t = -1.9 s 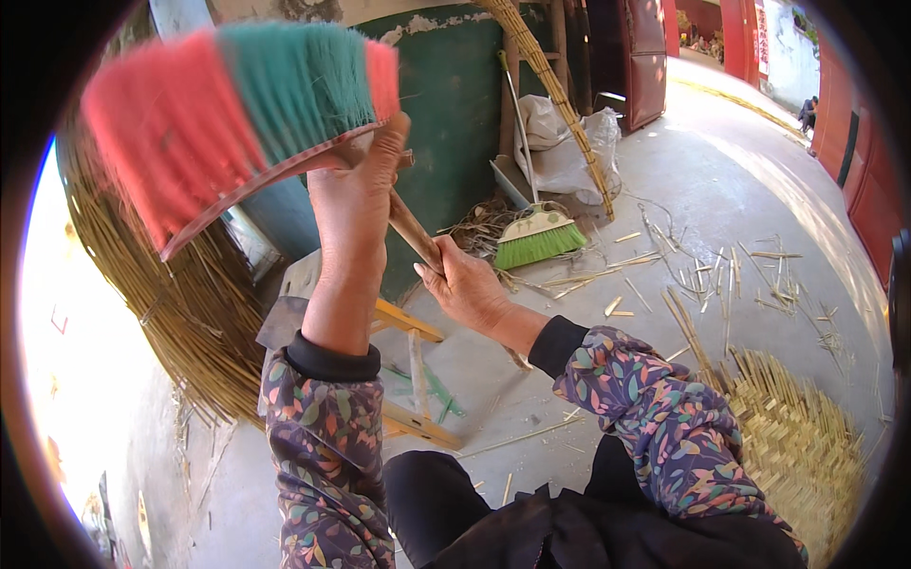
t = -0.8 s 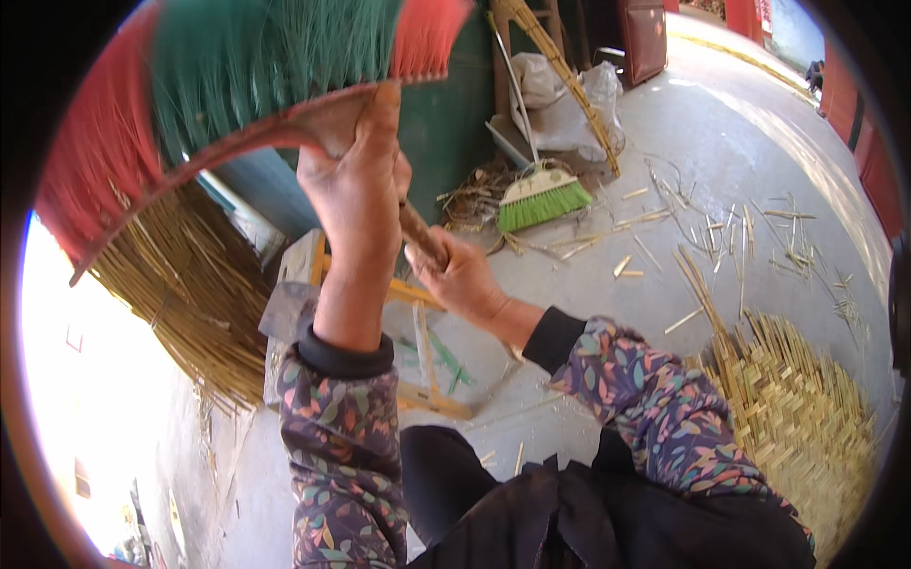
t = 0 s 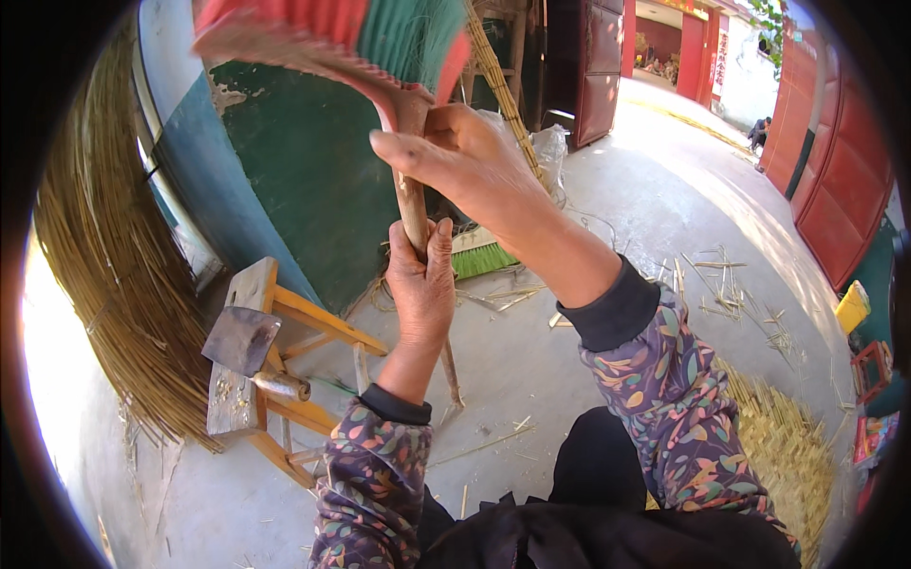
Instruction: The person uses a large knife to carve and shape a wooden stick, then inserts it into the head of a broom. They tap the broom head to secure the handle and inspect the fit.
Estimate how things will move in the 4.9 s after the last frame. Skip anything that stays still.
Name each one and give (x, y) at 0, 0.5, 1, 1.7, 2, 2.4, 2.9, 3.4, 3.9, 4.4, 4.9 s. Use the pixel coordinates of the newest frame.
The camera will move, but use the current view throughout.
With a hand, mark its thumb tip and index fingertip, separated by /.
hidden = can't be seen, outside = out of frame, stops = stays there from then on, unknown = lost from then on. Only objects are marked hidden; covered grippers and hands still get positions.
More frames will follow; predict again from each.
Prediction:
pink and teal broom with wooden handle: (411, 206) (444, 220) (472, 240) (476, 264) (472, 258) (495, 211) (519, 219) (615, 279) (603, 298) (609, 324) (612, 345)
left hand: (445, 222)/(433, 233) (479, 261)/(457, 252) (376, 245)/(393, 231) (498, 273)/(495, 266) (500, 270)/(495, 275) (511, 286)/(505, 300) (513, 294)/(496, 288) (405, 287)/(410, 308) (442, 315)/(429, 352) (430, 285)/(463, 323) (427, 310)/(470, 328)
right hand: (390, 149)/(409, 153) (369, 106)/(391, 115) (413, 111)/(427, 121) (409, 110)/(422, 113) (416, 81)/(422, 97) (483, 68)/(442, 110) (574, 38)/(551, 53) (794, 171)/(787, 182) (804, 224)/(796, 231) (784, 284)/(783, 289) (743, 346)/(746, 348)

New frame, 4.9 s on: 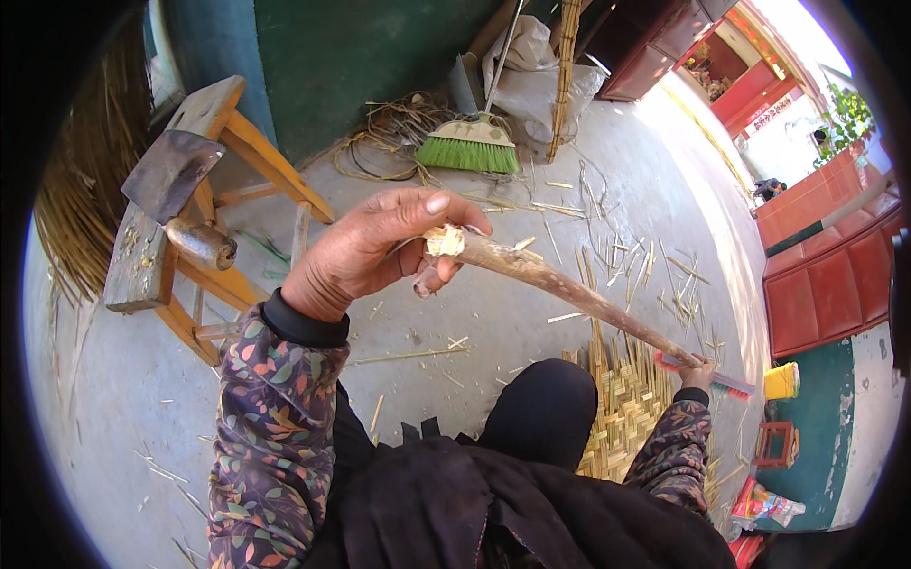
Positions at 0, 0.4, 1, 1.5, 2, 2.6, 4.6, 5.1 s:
pink and teal broom with wooden handle: (591, 300) (609, 287) (599, 264) (590, 293) (578, 292) (572, 309) (251, 409) (327, 363)
left hand: (446, 182)/(489, 226) (455, 172)/(505, 199) (484, 194)/(491, 156) (484, 239)/(507, 208) (494, 196)/(496, 245) (508, 287)/(517, 284) (269, 454)/(284, 448) (295, 405)/(295, 372)
right hand: (693, 358)/(693, 362) (685, 360)/(688, 372) (654, 350)/(662, 359) (669, 343)/(671, 352) (685, 339)/(684, 345) (676, 352)/(674, 356) (318, 354)/(327, 346) (299, 475)/(302, 465)

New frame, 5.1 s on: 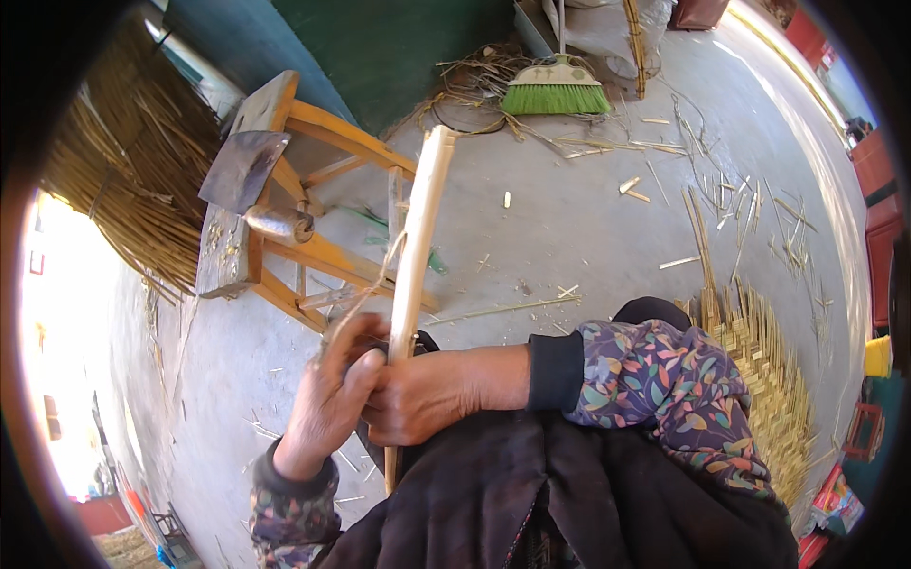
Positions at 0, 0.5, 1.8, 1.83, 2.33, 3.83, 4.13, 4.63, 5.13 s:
pink and teal broom with wooden handle: (404, 320) (413, 324) (406, 375) (405, 375) (403, 367) (403, 370) (404, 368) (401, 373) (397, 377)
large cleaver with wooden handle: (245, 174) (245, 174) (356, 303) (356, 298) (363, 259) (417, 232) (455, 221) (373, 251) (391, 253)
left hand: (369, 360)/(373, 331) (409, 291)/(432, 292) (417, 236)/(434, 231) (411, 233)/(430, 229) (426, 236)/(434, 244) (440, 263)/(444, 280) (440, 259)/(454, 261) (425, 274)/(430, 300) (423, 271)/(431, 288)
right hand: (379, 428)/(383, 419) (416, 426)/(392, 422) (500, 324)/(441, 294) (501, 320)/(444, 289) (513, 275)/(463, 234) (553, 284)/(518, 233) (577, 288)/(551, 238) (521, 292)/(482, 232) (542, 286)/(502, 226)

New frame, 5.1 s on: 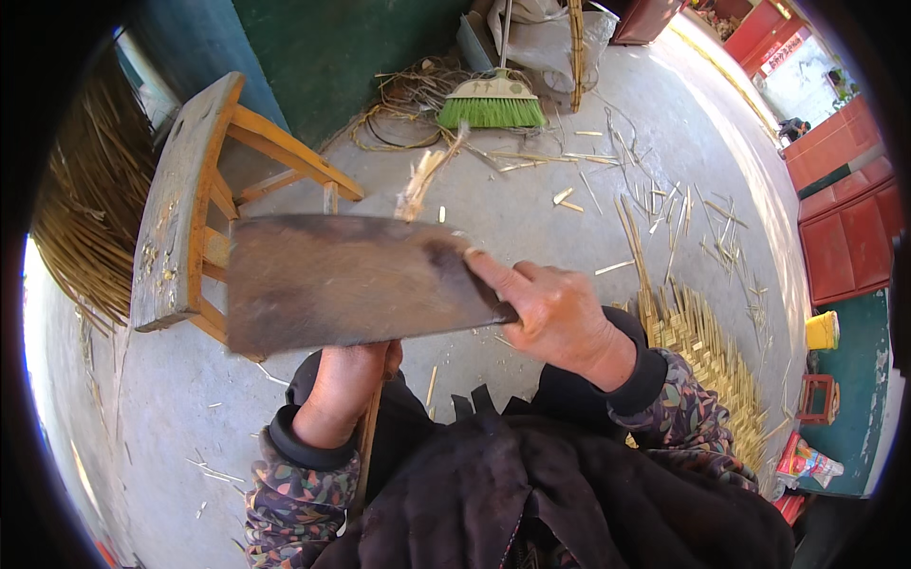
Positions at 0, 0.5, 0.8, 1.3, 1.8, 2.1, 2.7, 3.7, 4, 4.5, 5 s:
pink and teal broom with wooden handle: (372, 413) (379, 412) (376, 404) (365, 372) (220, 462) (186, 450) (155, 343) (173, 344) stops
large cleaver with wooden handle: (359, 282) (349, 280) (391, 243) (405, 183) (336, 160) (240, 187) (196, 237) (55, 286) hidden hidden (82, 327)
left hand: (391, 300)/(398, 316) (400, 311)/(403, 329) (397, 290)/(405, 319) (373, 205)/(399, 218) (174, 310)/(184, 316) (136, 290)/(151, 309) (167, 360)/(154, 363) (185, 372)/(168, 374) stops
right hand: (510, 310)/(475, 253) (501, 313)/(469, 256) (526, 294)/(501, 238) (510, 293)/(504, 251) (468, 281)/(464, 250) (379, 286)/(376, 246) (336, 313)/(327, 254) (175, 324)/(104, 257) unknown

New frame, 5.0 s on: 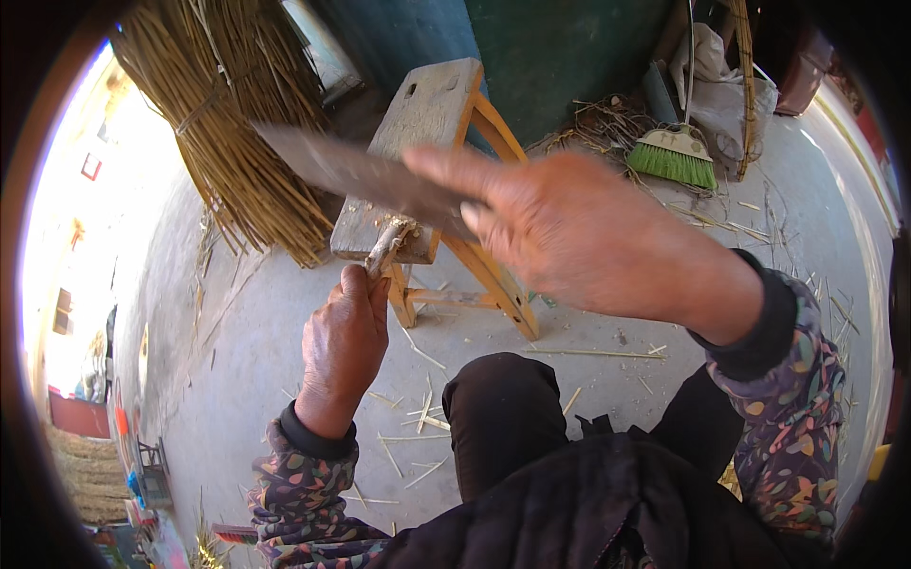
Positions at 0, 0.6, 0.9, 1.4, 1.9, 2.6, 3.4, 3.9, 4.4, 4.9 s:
pink and teal broom with wooden handle: (380, 253) (375, 250) (375, 251) (376, 251) (377, 250) (370, 257) (379, 224) (369, 230) (376, 221) (376, 225)
large cleaver with wooden handle: (370, 176) (369, 175) (356, 191) (352, 194) (346, 196) (301, 121) (333, 95) (334, 130) (355, 163) (352, 164)
left hand: (381, 282)/(357, 287) (380, 283)/(356, 291) (378, 285)/(353, 292) (382, 287)/(357, 294) (382, 281)/(356, 289) (376, 285)/(351, 294) (377, 252)/(355, 252) (370, 261)/(346, 265) (378, 255)/(351, 252) (377, 266)/(350, 228)
right hand: (480, 193)/(417, 134) (479, 204)/(416, 147) (466, 225)/(403, 178) (462, 218)/(414, 169) (459, 219)/(398, 165) (419, 158)/(355, 69) (447, 168)/(411, 82) (439, 178)/(394, 109) (454, 180)/(409, 136) (449, 188)/(410, 140)

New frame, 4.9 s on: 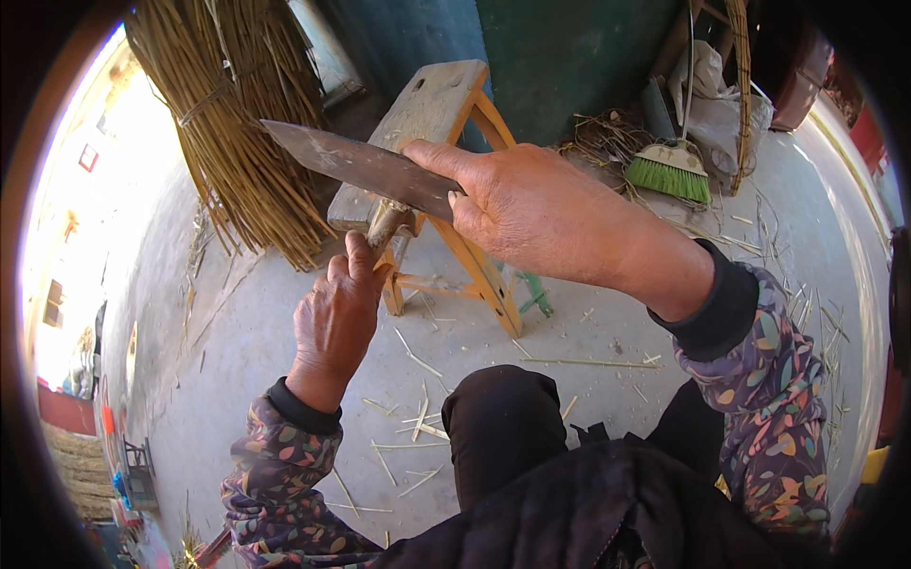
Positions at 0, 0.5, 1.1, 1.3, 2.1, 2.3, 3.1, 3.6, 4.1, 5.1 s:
pink and teal broom with wooden handle: (380, 230) (376, 202) (384, 204) (388, 205) (168, 557) (171, 557) (180, 560) (190, 564) outside outside
large cleaver with wooden handle: (367, 168) (377, 126) (370, 157) (380, 157) (402, 139) (388, 124) (373, 122) (357, 99) (327, 76) (381, 132)
left hand: (379, 271)/(354, 232) (370, 251)/(354, 197) (353, 278)/(372, 207) (353, 278)/(373, 209) (341, 251)/(372, 195) (342, 253)/(373, 193) (342, 256)/(372, 195) (341, 258)/(370, 196) (342, 260)/(367, 198) (370, 247)/(378, 184)
right hand: (462, 197)/(425, 147) (486, 177)/(450, 113) (488, 212)/(442, 145) (497, 218)/(453, 149) (486, 175)/(452, 119) (481, 161)/(443, 100) (462, 158)/(429, 100) (453, 142)/(421, 86) (436, 129)/(397, 69) (463, 170)/(438, 123)

